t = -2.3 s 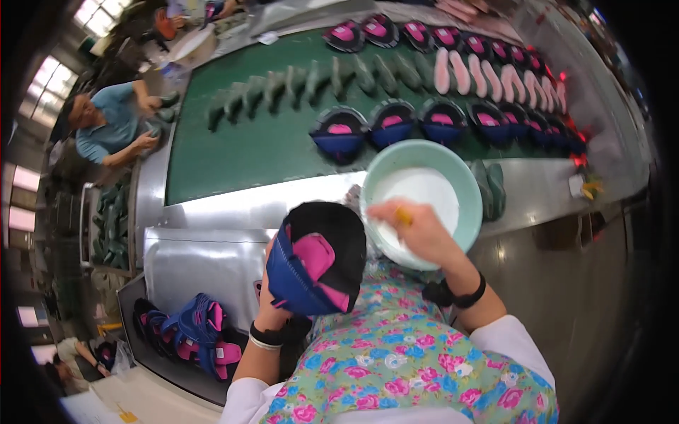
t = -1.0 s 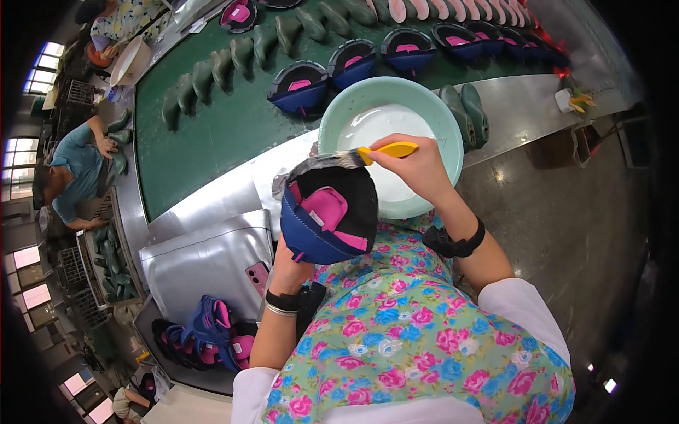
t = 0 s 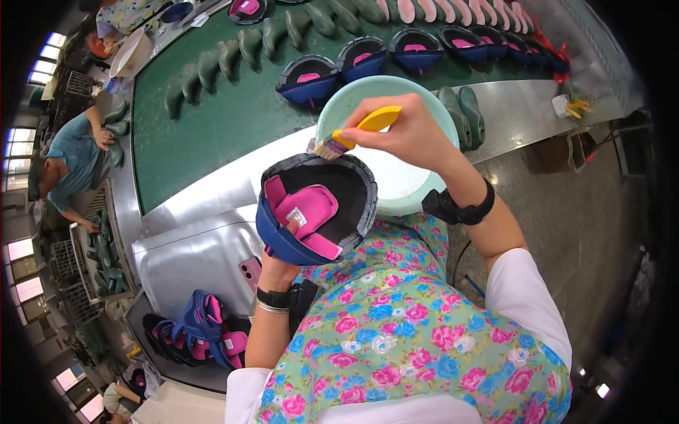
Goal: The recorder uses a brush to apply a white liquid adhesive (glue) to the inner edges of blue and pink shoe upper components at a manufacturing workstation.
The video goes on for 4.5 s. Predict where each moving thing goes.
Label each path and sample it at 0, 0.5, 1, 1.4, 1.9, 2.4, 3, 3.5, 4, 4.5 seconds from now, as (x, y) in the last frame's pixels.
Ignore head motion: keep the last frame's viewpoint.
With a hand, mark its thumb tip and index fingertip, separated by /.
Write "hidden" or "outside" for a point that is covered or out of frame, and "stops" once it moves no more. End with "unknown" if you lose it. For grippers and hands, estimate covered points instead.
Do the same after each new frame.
yellow-handled glue brush: (355, 132) (347, 176) (365, 167) (394, 153) (387, 147) (369, 154) (379, 172) (356, 176) (344, 178) (327, 183)
blue and pink shoe upper: (316, 209) (306, 221) (327, 232) (249, 113) (314, 81) stops
blue and pink shoe upper: hidden hidden hidden hidden (189, 328) (205, 313) (203, 247) stops
blue and pink shoe upper: hidden hidden hidden hidden (206, 359) (206, 359) (206, 359) (207, 304) (196, 230) (196, 230)
blue and pink shoe upper: hidden hidden hidden hidden hidden hidden hidden (194, 344) (194, 344) (192, 299)
left hand: (292, 225)/(285, 207) (285, 215)/(297, 200) (286, 220)/(303, 215) (242, 132)/(234, 124) (190, 181)/(192, 171) (203, 329)/(203, 328) (195, 305)/(183, 303) (215, 313)/(208, 320) (194, 337)/(169, 352) (197, 318)/(192, 332)
right hand: (359, 135)/(363, 133) (359, 182)/(348, 171) (363, 157)/(371, 163) (399, 140)/(399, 144) (383, 110)/(387, 130) (350, 120)/(360, 143) (358, 143)/(365, 163) (332, 153)/(347, 170) (318, 157)/(336, 173) (303, 167)/(318, 182)

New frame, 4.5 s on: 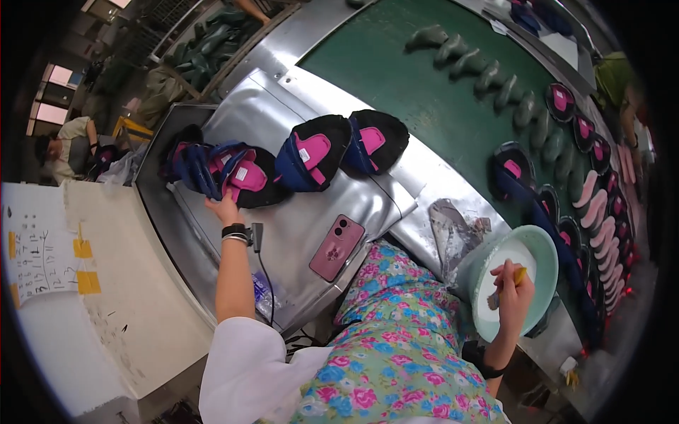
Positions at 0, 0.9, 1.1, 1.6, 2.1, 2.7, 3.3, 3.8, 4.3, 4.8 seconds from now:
yellow-handled glue brush: (507, 287) (411, 149) (447, 187) (539, 312) (508, 300) (532, 292) (515, 320) (546, 283) (521, 286) (546, 289)
blue and pink shoe upper: (375, 142) (432, 146) (440, 155) (442, 294) (425, 330) (453, 282) (454, 241) (435, 253) (443, 279) (459, 179)
blue and pink shoe upper: (250, 176) (266, 170) stops
blue and pink shoe upper: (220, 165) (235, 148) stops
left hand: (227, 189)/(206, 191) (362, 162)/(363, 146) (391, 175)/(394, 139) (428, 276)/(437, 237) (404, 338)/(408, 320) (443, 281)/(455, 263) (442, 252)/(450, 235) (441, 244)/(450, 248) (458, 271)/(459, 292) (469, 177)/(475, 173)
right hand: (510, 262)/(500, 277) (401, 159)/(414, 151) (434, 197)/(441, 183) (534, 301)/(533, 292) (507, 299)/(510, 298) (531, 295)/(534, 288) (516, 318)/(516, 316) (547, 287)/(547, 281) (522, 288)/(520, 283) (558, 285)/(549, 286)

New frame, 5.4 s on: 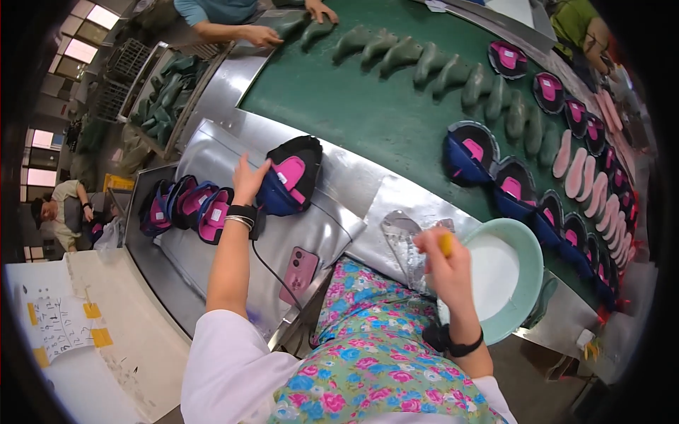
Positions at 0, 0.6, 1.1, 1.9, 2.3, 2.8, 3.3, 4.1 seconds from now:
yellow-handled glue brush: (445, 245) (357, 198) (428, 316) (495, 309) (517, 309) (514, 318) (499, 344) (505, 337)
blue and pink shoe upper: (290, 176) (359, 182) (378, 263) (332, 341) (408, 282) (436, 285) (448, 262) (415, 292)
blue and pink shoe upper: hidden (310, 203) (297, 197) stops
left hand: (268, 161)/(252, 156) (299, 192)/(295, 189) (376, 299)/(382, 225) (333, 362)/(344, 336) (398, 296)/(410, 275) (436, 295)/(448, 277) (449, 280)/(463, 255) (437, 301)/(452, 289)
right hand: (428, 238)/(421, 243) (339, 208)/(349, 190) (406, 319)/(407, 303) (491, 310)/(495, 306) (514, 312)/(518, 305) (517, 318)/(516, 317) (501, 345)/(501, 342) (503, 345)/(507, 333)

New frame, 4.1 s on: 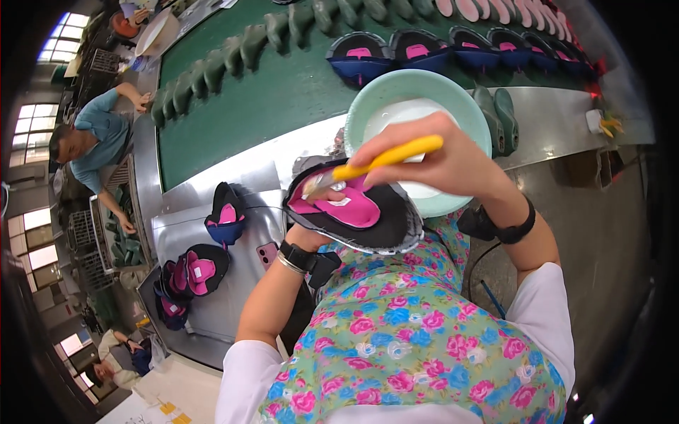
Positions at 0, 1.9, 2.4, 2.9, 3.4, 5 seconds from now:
yellow-handled glue brush: (367, 167) (280, 184) (319, 231) (462, 156) (442, 160) (434, 126)
blue and pink shoe upper: (353, 208) (341, 71) stops
blue and pink shoe upper: (225, 215) (271, 152) (294, 188) (327, 288) (328, 289) (326, 190)
left hand: (336, 197)/(348, 177) (249, 180)/(237, 169) (286, 228)/(236, 182) (319, 307)/(321, 287) (330, 302)/(334, 267) (303, 192)/(307, 183)
right hand: (376, 176)/(363, 162) (279, 196)/(268, 171) (311, 259)/(276, 221) (457, 142)/(461, 154) (440, 162)/(442, 157) (429, 128)/(431, 125)

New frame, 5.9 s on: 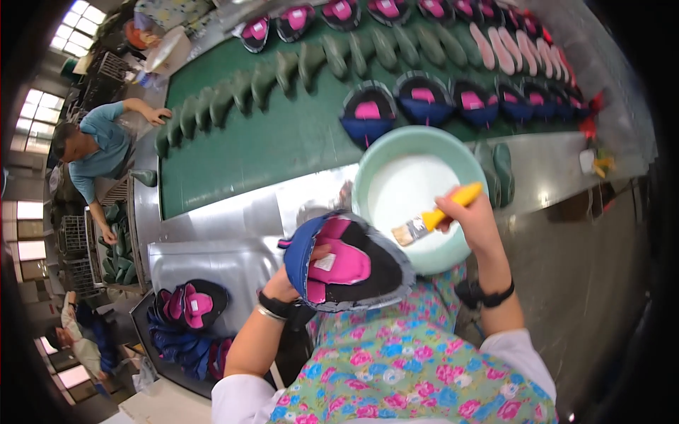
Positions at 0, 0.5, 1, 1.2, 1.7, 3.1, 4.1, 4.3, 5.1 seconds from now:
yellow-handled glue brush: (435, 215) (431, 202) (412, 202) (387, 218) (333, 249) (406, 222) (435, 212) (370, 241) (364, 218)
blue and pink shoe upper: (346, 262) (307, 128) (333, 123) stops
blue and pink shoe upper: (203, 304) (203, 304) (200, 299) (208, 276) (322, 188) (369, 261) (341, 236) (337, 261) (335, 260)
left hand: (314, 247)/(325, 233) (310, 149)/(304, 139) (193, 297)/(180, 296) (204, 293)/(199, 293) (306, 225)/(283, 195) (338, 264)/(347, 250) (315, 242)/(323, 231) (328, 262)/(331, 246) (315, 246)/(325, 254)
right hand: (441, 200)/(443, 207) (438, 187)/(438, 191) (404, 171)/(406, 192) (372, 189)/(373, 205) (318, 255)/(319, 226) (417, 230)/(415, 214) (428, 211)/(432, 210) (377, 251)/(373, 239) (368, 222)/(371, 217)

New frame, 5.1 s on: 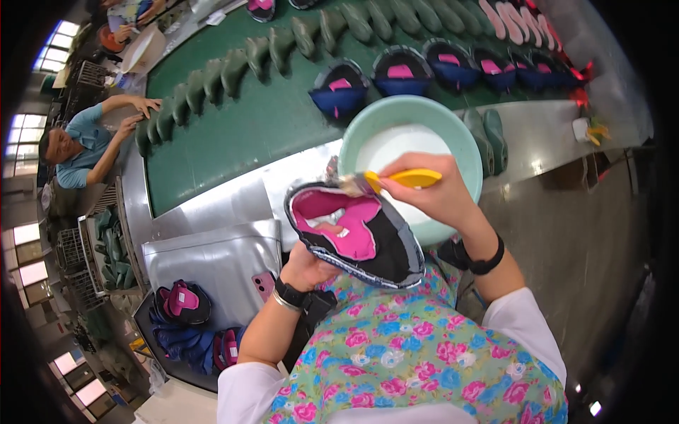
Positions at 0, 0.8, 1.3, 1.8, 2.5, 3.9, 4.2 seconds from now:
yellow-handled glue brush: (388, 181) (403, 162) (366, 176) (315, 203) (324, 273) (377, 186) (381, 220)
blue and pink shoe upper: (352, 233) (295, 96) stops
blue and pink shoe upper: (185, 303) (185, 303) (188, 302) (264, 157) (302, 226) (318, 234) (301, 221)
left hand: (330, 220)/(341, 228) (246, 160)/(242, 156) (199, 306)/(203, 313) (241, 228)/(229, 200) (298, 276)/(272, 219) (293, 238)/(296, 219) (283, 229)/(283, 210)
right hand: (393, 186)/(396, 180) (407, 148)/(407, 149) (350, 140)/(356, 163) (313, 152)/(289, 170) (323, 288)/(319, 267) (377, 197)/(376, 183) (375, 219)/(384, 217)

